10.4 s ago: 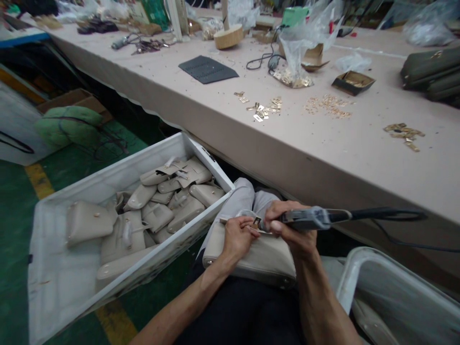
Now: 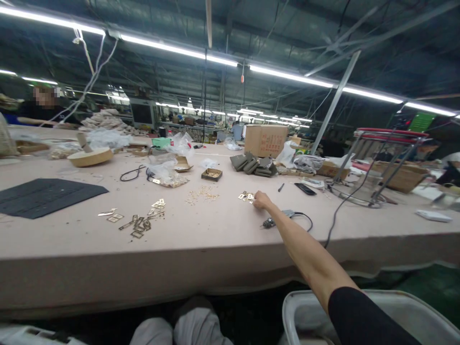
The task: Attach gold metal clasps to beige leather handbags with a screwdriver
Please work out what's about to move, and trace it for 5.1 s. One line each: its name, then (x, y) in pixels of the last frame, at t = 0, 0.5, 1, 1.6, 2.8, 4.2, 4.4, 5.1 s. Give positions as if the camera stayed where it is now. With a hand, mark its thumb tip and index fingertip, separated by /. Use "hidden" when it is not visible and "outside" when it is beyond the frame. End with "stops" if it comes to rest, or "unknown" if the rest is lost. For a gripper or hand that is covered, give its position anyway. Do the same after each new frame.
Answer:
gold metal clasp: hidden (251, 204) (228, 257) outside outside outside outside outside
right hand: (254, 204)/(255, 201) (254, 208)/(252, 207) (226, 264)/(223, 256) outside outside outside outside outside

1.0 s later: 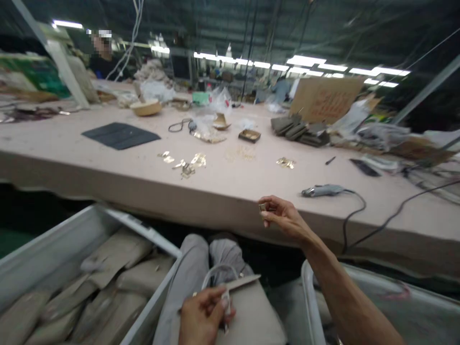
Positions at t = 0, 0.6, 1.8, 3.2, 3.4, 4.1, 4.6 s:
beige leather handbag: (241, 316) outside outside stops
gold metal clasp: (263, 208) (227, 301) (223, 304) (221, 299) (221, 304) (224, 299) (224, 298)
left hand: (234, 297)/(229, 291) (231, 303)/(226, 288) (226, 308)/(229, 291) (228, 303)/(223, 285) (226, 298)/(225, 288) (228, 292)/(231, 299) (228, 290)/(231, 305)
right hand: (262, 213)/(258, 206) (230, 298)/(231, 295) (222, 298)/(223, 297) (227, 306)/(224, 304) (228, 316)/(220, 310) (227, 292)/(224, 299) (226, 289)/(228, 297)

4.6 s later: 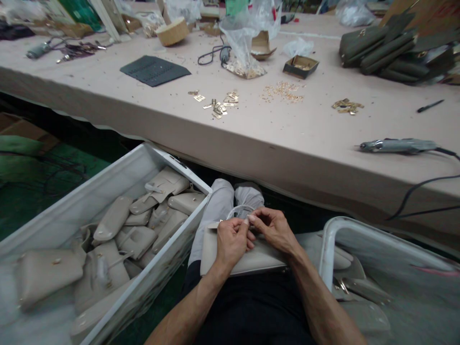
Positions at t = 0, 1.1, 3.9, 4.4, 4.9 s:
beige leather handbag: (245, 252) (245, 253) hidden (237, 229) (242, 249)
gold metal clasp backplate: hidden hidden hidden (220, 106) (244, 211)
right hand: (250, 217)/(251, 223) (251, 216)/(252, 222) (215, 116)/(217, 113) (218, 105)/(222, 106) (249, 206)/(245, 205)

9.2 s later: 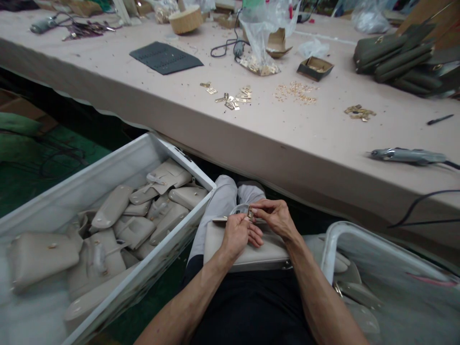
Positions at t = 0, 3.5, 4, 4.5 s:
gray corded electric screwdriver: hidden (445, 110) (439, 111) (435, 125)
beige leather handbag: (248, 247) hidden hidden (256, 238)
right hand: (253, 211)/(250, 207) (428, 106)/(424, 120) (427, 109)/(426, 121) (423, 127)/(432, 134)

